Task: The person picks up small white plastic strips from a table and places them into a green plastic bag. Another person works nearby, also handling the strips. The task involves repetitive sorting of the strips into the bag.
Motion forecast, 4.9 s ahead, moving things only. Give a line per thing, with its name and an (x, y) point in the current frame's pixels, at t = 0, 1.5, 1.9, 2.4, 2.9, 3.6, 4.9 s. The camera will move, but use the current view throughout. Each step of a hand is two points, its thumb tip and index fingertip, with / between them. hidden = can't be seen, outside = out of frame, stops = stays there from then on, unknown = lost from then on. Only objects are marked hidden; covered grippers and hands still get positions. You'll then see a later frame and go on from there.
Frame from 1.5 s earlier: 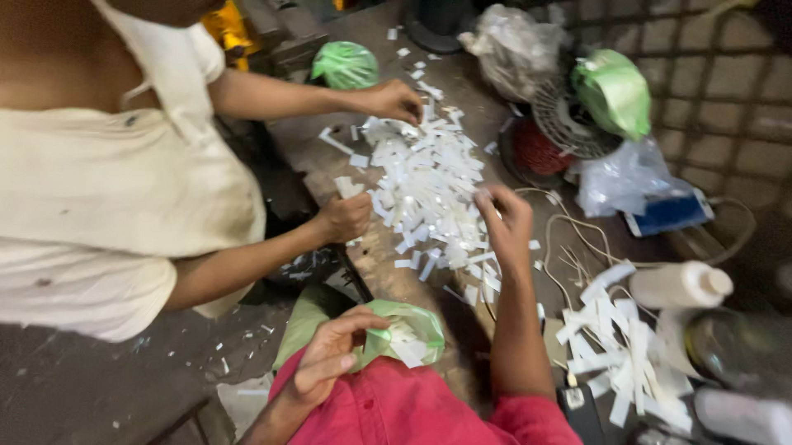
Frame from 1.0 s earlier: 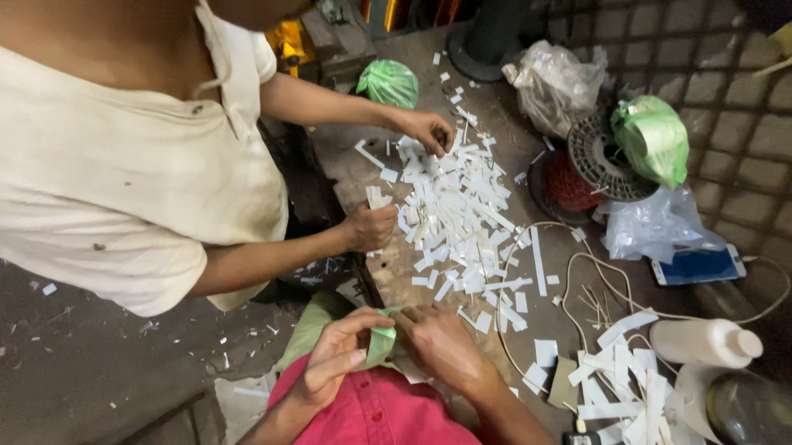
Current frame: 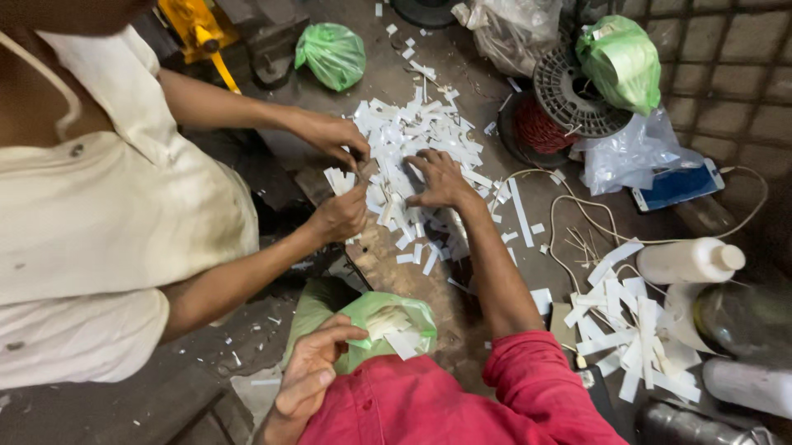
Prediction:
right hand: (411, 207)/(405, 160) (422, 197)/(432, 164) (423, 216)/(433, 178) (423, 210)/(426, 177) (448, 183)/(447, 176) (429, 198)/(428, 174) (454, 200)/(453, 185)

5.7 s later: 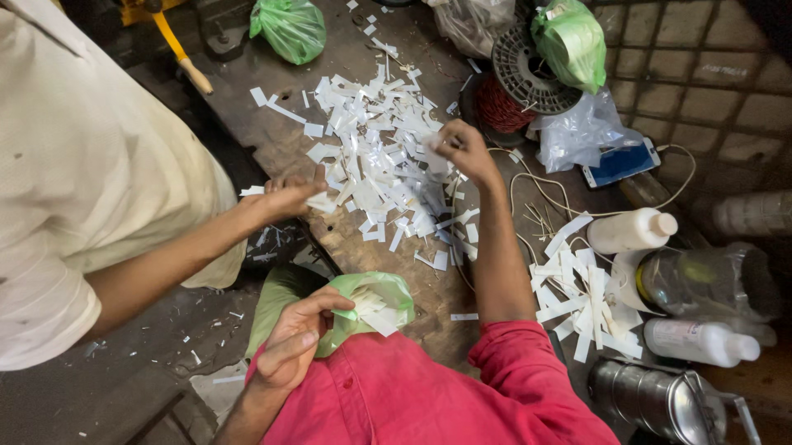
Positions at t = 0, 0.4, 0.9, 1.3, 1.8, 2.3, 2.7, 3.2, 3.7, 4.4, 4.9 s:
open green plastic bag of white strips: (369, 305) (378, 299) (341, 269) (328, 288) (354, 278) (367, 282) (371, 288) (369, 291) (340, 305) (343, 297) (349, 267)
small bunch of white plastic strips: (437, 155) (419, 205) (344, 264) hidden hidden hidden hidden hidden hidden hidden hidden
left hand: (307, 345)/(350, 309) (313, 334)/(354, 294) (282, 307)/(316, 273) (287, 317)/(322, 279) (291, 324)/(322, 284) (305, 340)/(340, 300) (314, 346)/(351, 307) (314, 345)/(354, 305) (326, 355)/(358, 301) (295, 329)/(308, 318) (333, 317)/(330, 314)
right hand: (429, 147)/(438, 146) (428, 205)/(430, 200) (355, 284)/(345, 273) (362, 294)/(316, 244) (380, 263)/(348, 232) (410, 198)/(399, 169) (404, 209)/(408, 177) (401, 227)/(408, 200) (353, 307)/(328, 279) (362, 282)/(353, 275) (382, 254)/(369, 250)

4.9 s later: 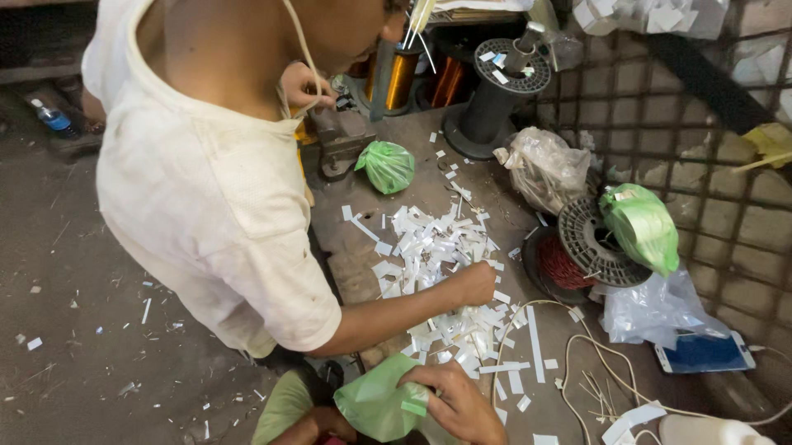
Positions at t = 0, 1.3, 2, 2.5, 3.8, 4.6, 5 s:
open green plastic bag of white strips: (384, 398) (378, 386) (365, 391) (380, 401) (396, 413) stops
left hand: (349, 436)/(347, 431) (336, 380)/(332, 358) (376, 429)/(362, 361) (376, 427)/(369, 366) (378, 409)/(383, 375) (365, 422)/(383, 381) (365, 420)/(388, 383)
right hand: (419, 395)/(407, 385) (403, 370)/(391, 358) (379, 390)/(379, 369) (399, 398)/(395, 371) (433, 383)/(430, 336) (420, 394)/(416, 378) (438, 363)/(455, 328)

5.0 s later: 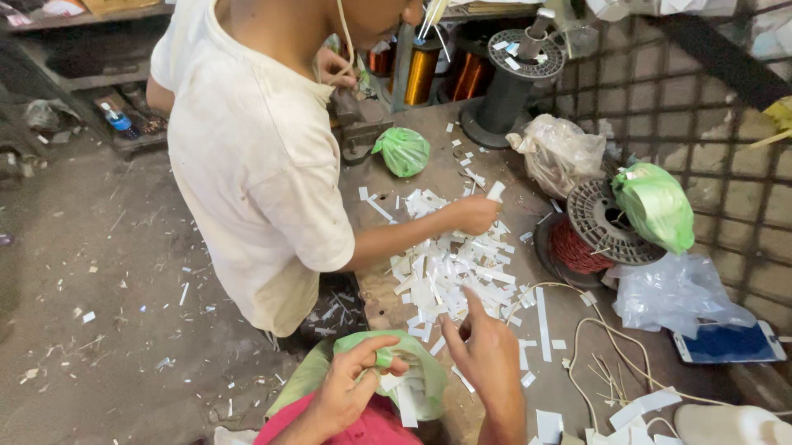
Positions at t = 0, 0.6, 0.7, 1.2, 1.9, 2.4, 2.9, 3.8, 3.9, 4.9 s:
open green plastic bag of white strips: (398, 372) (398, 372) (397, 369) (399, 361) (400, 369) (397, 360) (403, 365) (399, 340) (393, 349) (367, 374)
left hand: (372, 375)/(394, 343) (372, 377)/(394, 344) (372, 376)/(395, 345) (386, 376)/(394, 341) (390, 384)/(390, 352) (382, 369)/(374, 323) (371, 367)/(367, 328) (342, 384)/(363, 343) (344, 385)/(364, 346) (325, 411)/(346, 366)
right hand: (442, 323)/(460, 293) (430, 322)/(469, 267) (428, 320)/(471, 266) (423, 326)/(432, 286) (419, 340)/(422, 309) (418, 378)/(414, 318) (451, 361)/(435, 321) (433, 272)/(460, 240) (424, 292)/(449, 252) (470, 276)/(485, 250)

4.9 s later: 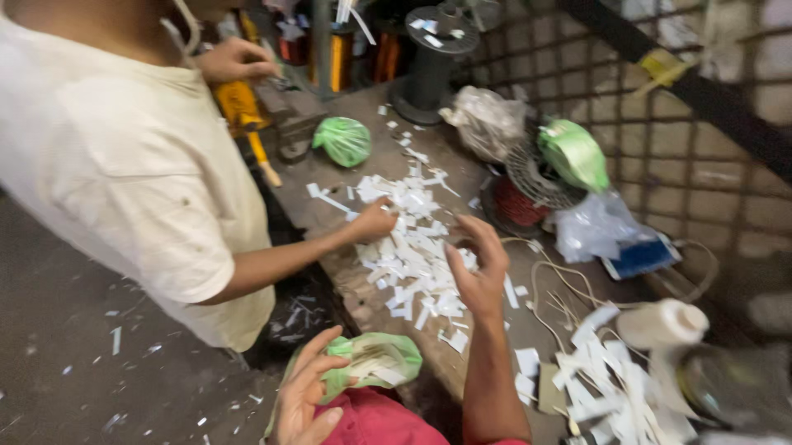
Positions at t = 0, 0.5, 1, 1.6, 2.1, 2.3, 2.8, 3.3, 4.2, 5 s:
open green plastic bag of white strips: (371, 362) (366, 366) (366, 380) (366, 377) (366, 368) (365, 370) (365, 371) (372, 378) (374, 369) (384, 386)
left hand: (339, 407)/(348, 359) (335, 402)/(349, 361) (329, 405)/(345, 365) (325, 423)/(342, 375) (324, 416)/(342, 371) (323, 418)/(342, 369) (327, 415)/(343, 370) (340, 414)/(351, 379) (346, 405)/(362, 367) (345, 398)/(355, 357)
right hand: (449, 249)/(460, 222) (525, 250)/(489, 221) (401, 282)/(421, 241) (441, 250)/(444, 235) (508, 210)/(522, 192) (484, 214)/(482, 215) (446, 252)/(450, 234) (456, 255)/(450, 242) (451, 243)/(448, 239) (457, 220)/(458, 211)

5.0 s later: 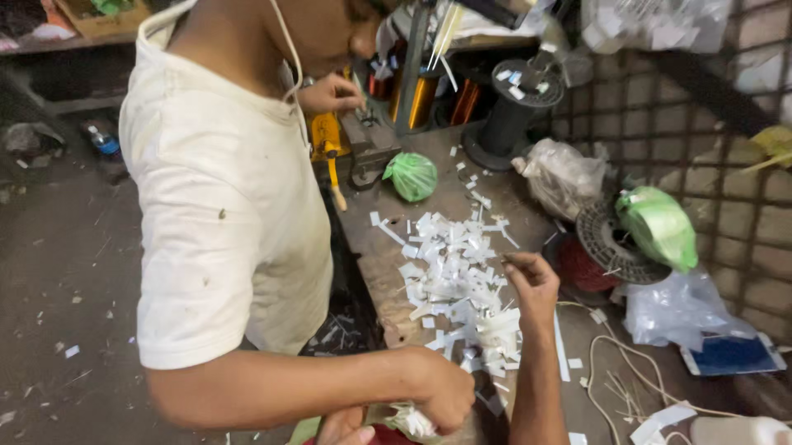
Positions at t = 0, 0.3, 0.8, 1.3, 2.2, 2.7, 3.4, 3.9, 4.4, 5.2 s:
open green plastic bag of white strips: (408, 423) (402, 401) (405, 403) (411, 409) (421, 389) (424, 380) (427, 380) (444, 382) (427, 394) (430, 390)
left hand: (367, 426)/(384, 385) (366, 422)/(387, 393) (367, 437)/(395, 404) (370, 435)/(398, 403) (378, 399)/(403, 399) (398, 416)/(401, 392) (388, 378)/(386, 364) (402, 415)/(412, 386) (387, 411)/(401, 407) (404, 423)/(419, 398)
right hand: (509, 263)/(513, 254) (508, 257)/(509, 255) (485, 293)/(486, 294) (519, 294)/(514, 314) (448, 375)/(450, 360) (461, 372)/(454, 356) (473, 367)/(466, 346) (518, 314)/(515, 313) (437, 215)/(440, 207) (460, 228)/(456, 208)

